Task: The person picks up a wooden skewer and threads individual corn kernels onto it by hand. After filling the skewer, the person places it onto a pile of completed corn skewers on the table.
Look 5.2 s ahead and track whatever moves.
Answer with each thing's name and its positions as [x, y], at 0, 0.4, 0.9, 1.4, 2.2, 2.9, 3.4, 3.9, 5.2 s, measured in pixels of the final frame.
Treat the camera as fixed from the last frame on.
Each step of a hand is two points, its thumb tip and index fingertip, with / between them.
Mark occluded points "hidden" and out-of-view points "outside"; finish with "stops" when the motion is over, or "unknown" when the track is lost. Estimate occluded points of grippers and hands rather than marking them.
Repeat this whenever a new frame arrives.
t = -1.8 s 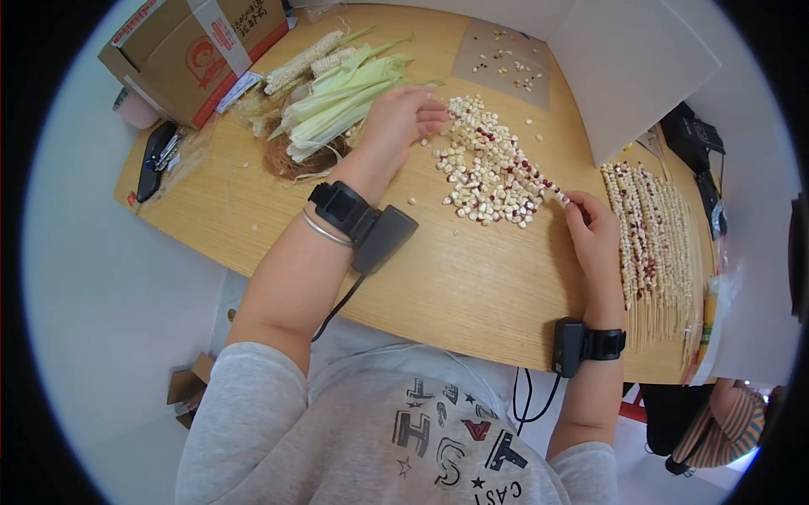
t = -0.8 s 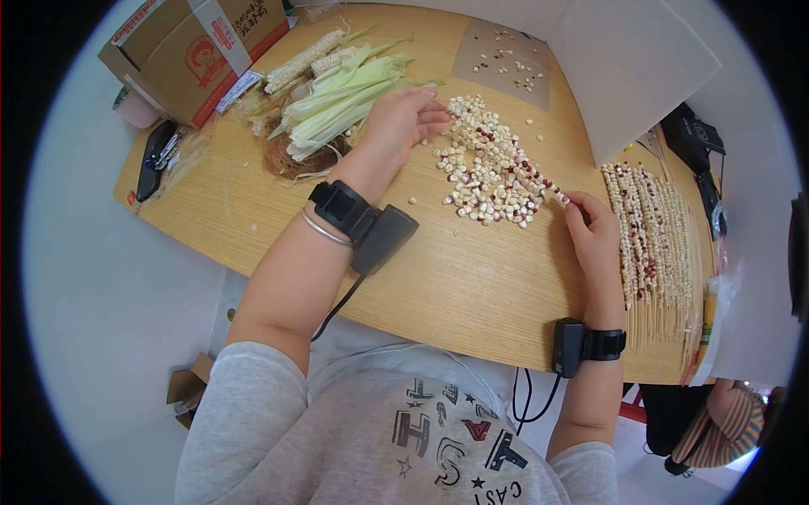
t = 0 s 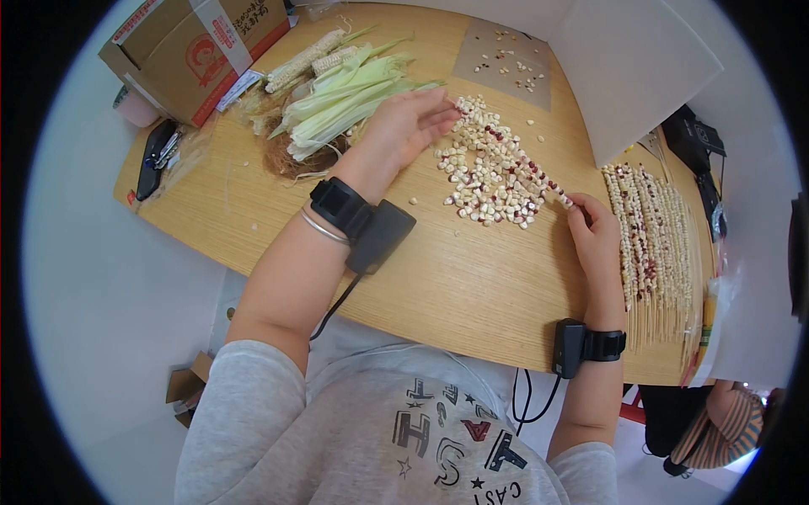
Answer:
skewer of white and purple corn kernels: [520, 157] [520, 153] [518, 159] [517, 160] [519, 159] [522, 150] [521, 151] [538, 141] [530, 157]
left hand: [437, 91]/[447, 94] [416, 84]/[446, 97] [419, 92]/[444, 104] [426, 90]/[447, 105] [434, 91]/[450, 96] [439, 85]/[456, 82] [447, 90]/[463, 91] [448, 100]/[458, 104] [464, 151]/[464, 147]

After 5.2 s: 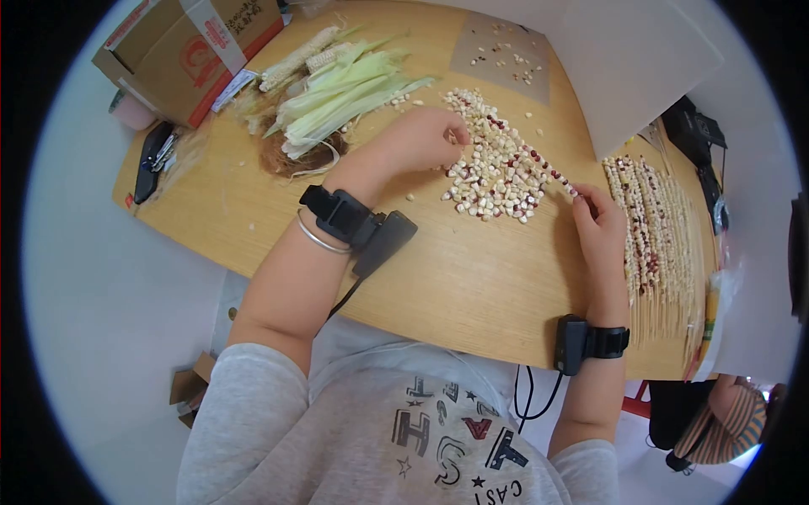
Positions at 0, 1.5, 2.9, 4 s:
skewer of white and purple corn kernels: [528, 150] [518, 149] stops
left hand: [461, 145]/[461, 141] [429, 93]/[437, 95] [421, 95]/[423, 87] [427, 87]/[436, 95]

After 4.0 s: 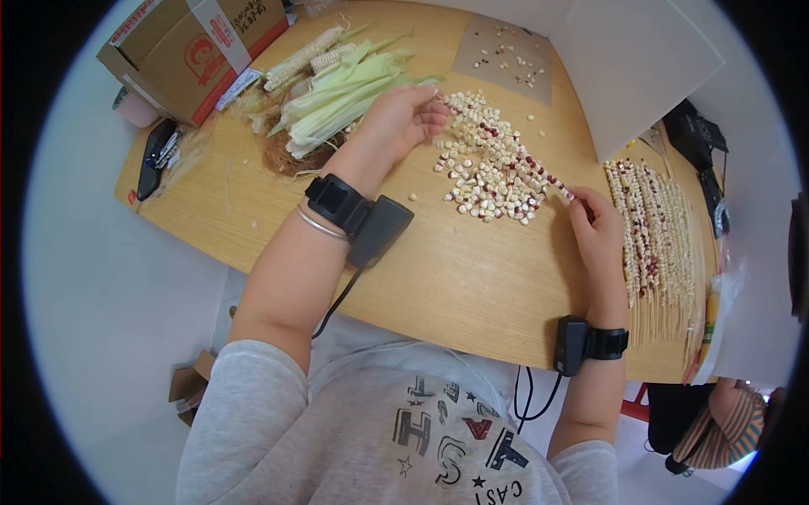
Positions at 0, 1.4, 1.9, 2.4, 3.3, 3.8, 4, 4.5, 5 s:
left hand: [431, 89]/[439, 97] [432, 86]/[437, 80] [430, 86]/[441, 86] [428, 79]/[437, 79] [427, 86]/[443, 93] [428, 87]/[441, 92] [430, 87]/[444, 92] [432, 79]/[445, 82] [434, 85]/[448, 89]

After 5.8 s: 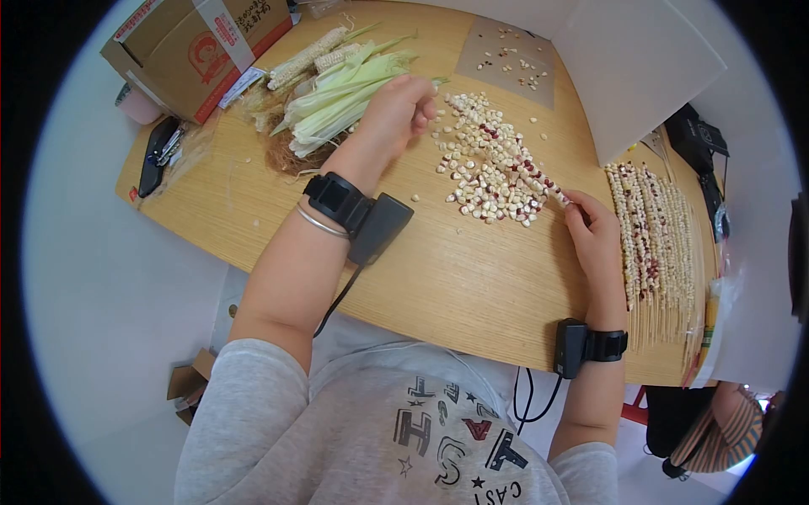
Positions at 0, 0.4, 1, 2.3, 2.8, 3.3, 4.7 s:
skewer of white and purple corn kernels: [513, 154] [515, 155] [515, 156] [547, 146] [536, 148] [534, 147] [520, 155]
left hand: [432, 86]/[426, 94] [435, 91]/[426, 97] [442, 99]/[431, 103] [482, 153]/[478, 140] [496, 175]/[494, 162] [465, 119]/[471, 115] [438, 101]/[440, 98]
right hand: [570, 208]/[566, 195] [571, 209]/[567, 196] [573, 210]/[569, 197] [586, 206]/[585, 192] [580, 208]/[579, 192] [580, 207]/[578, 192] [572, 208]/[570, 195]

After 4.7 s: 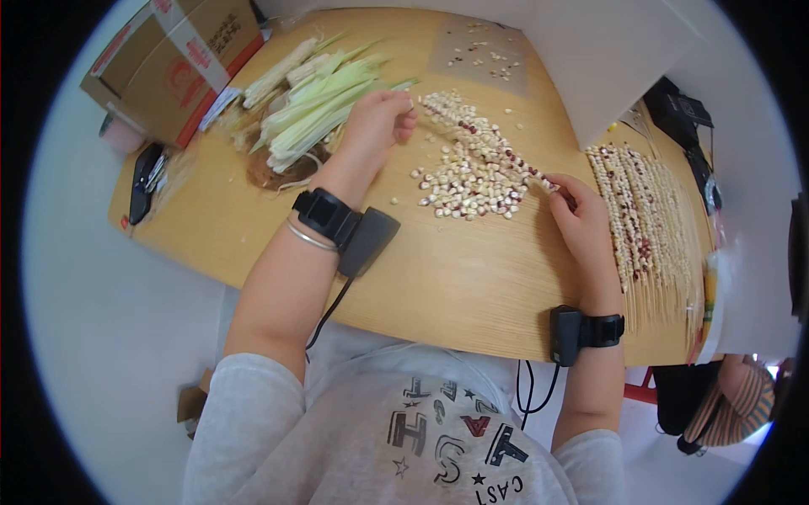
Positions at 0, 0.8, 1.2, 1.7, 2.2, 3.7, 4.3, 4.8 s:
skewer of white and purple corn kernels: [499, 148] [575, 177] [623, 231] [618, 226] [627, 221] stops
thin wooden skewer: hidden hidden hidden hidden hidden [714, 237] [608, 189] [643, 261]
left hand: [409, 103]/[411, 99] [428, 122]/[431, 120] [429, 123]/[431, 120] [428, 124]/[431, 121] [426, 124]/[430, 122] [434, 126]/[440, 122] [414, 105]/[417, 96] [453, 120]/[449, 106]
right hand: [554, 195]/[551, 182] [609, 216]/[609, 216] [655, 267]/[653, 268] [636, 268]/[641, 264] [647, 249]/[646, 243] [713, 239]/[712, 239] [620, 204]/[615, 190] [636, 266]/[635, 259]

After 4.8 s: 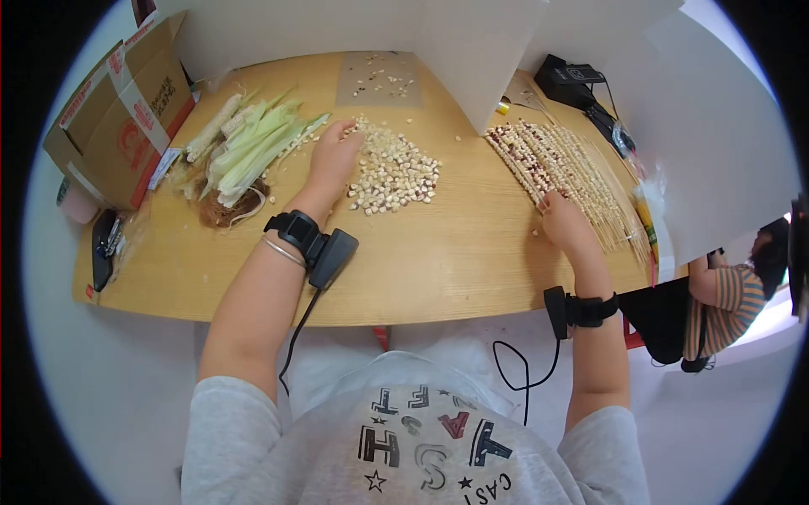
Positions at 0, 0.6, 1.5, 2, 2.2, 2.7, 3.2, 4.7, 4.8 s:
thin wooden skewer: [550, 206] [467, 127] [427, 156] [420, 177] [413, 148] [441, 149] [426, 141] [419, 144] [419, 145]
pile of loose corn kernels: [392, 170] [392, 170] [391, 168] [388, 160] [383, 156] [390, 156] stops
left hand: [357, 134]/[352, 125] [366, 134]/[360, 124] [374, 162]/[368, 173] [391, 189]/[387, 199] [384, 155]/[385, 159] [394, 160]/[390, 154] [343, 124]/[352, 130] [349, 127]/[352, 132] [349, 128]/[352, 132]
right hand: [545, 211]/[543, 207] [462, 143]/[454, 137] [424, 159]/[423, 164] [418, 185]/[415, 193] [414, 152]/[405, 158] [458, 156]/[452, 150] stops

